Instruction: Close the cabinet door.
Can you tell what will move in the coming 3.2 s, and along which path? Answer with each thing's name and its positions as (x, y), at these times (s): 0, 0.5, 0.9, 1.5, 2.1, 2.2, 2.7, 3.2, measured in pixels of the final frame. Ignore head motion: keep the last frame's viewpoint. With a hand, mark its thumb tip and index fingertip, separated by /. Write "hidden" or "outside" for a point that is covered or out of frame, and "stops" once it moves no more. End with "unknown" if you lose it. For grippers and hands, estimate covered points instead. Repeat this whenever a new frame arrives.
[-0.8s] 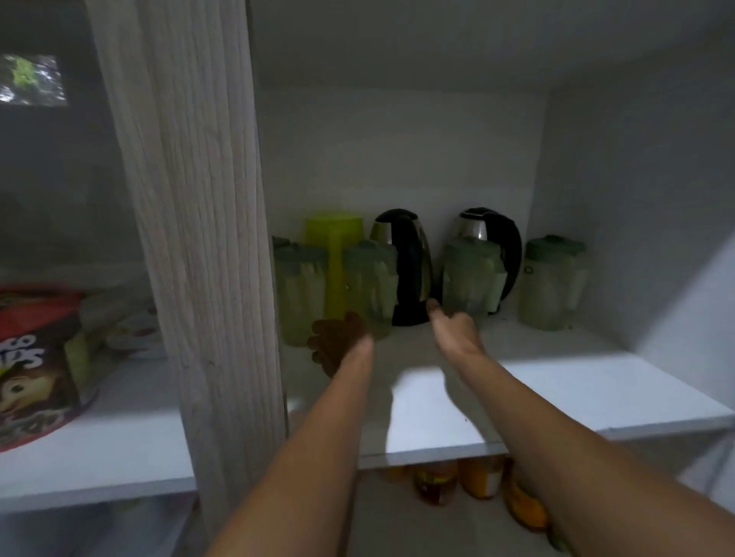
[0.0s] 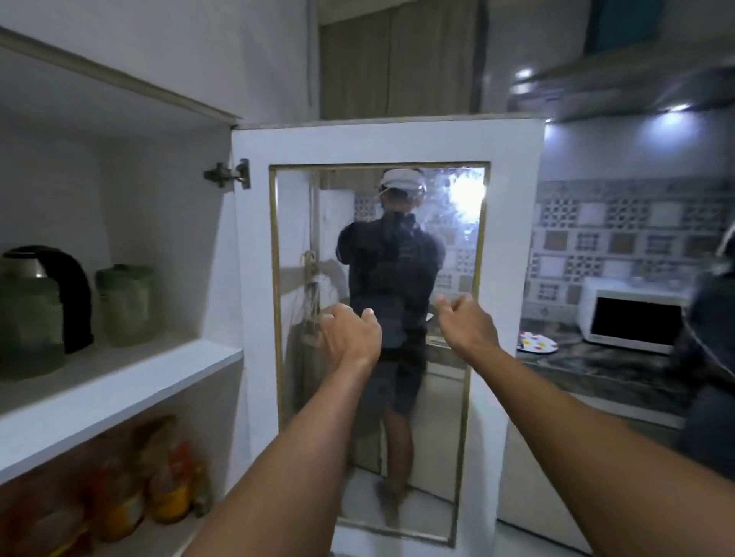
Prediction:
wood-framed glass cabinet door: (377, 350) (377, 350) (377, 350) (374, 349) (259, 410) (221, 395) (149, 354) (136, 348)
left hand: (366, 305)/(351, 314) (516, 323)/(487, 311) (529, 303)/(488, 281) (540, 332)/(489, 300) (317, 414)/(280, 409) (227, 446)/(164, 458) outside outside
right hand: (440, 292)/(447, 309) (562, 274)/(568, 290) (523, 232)/(532, 241) (520, 239)/(516, 235) (302, 278)/(321, 254) (158, 279)/(200, 236) outside outside

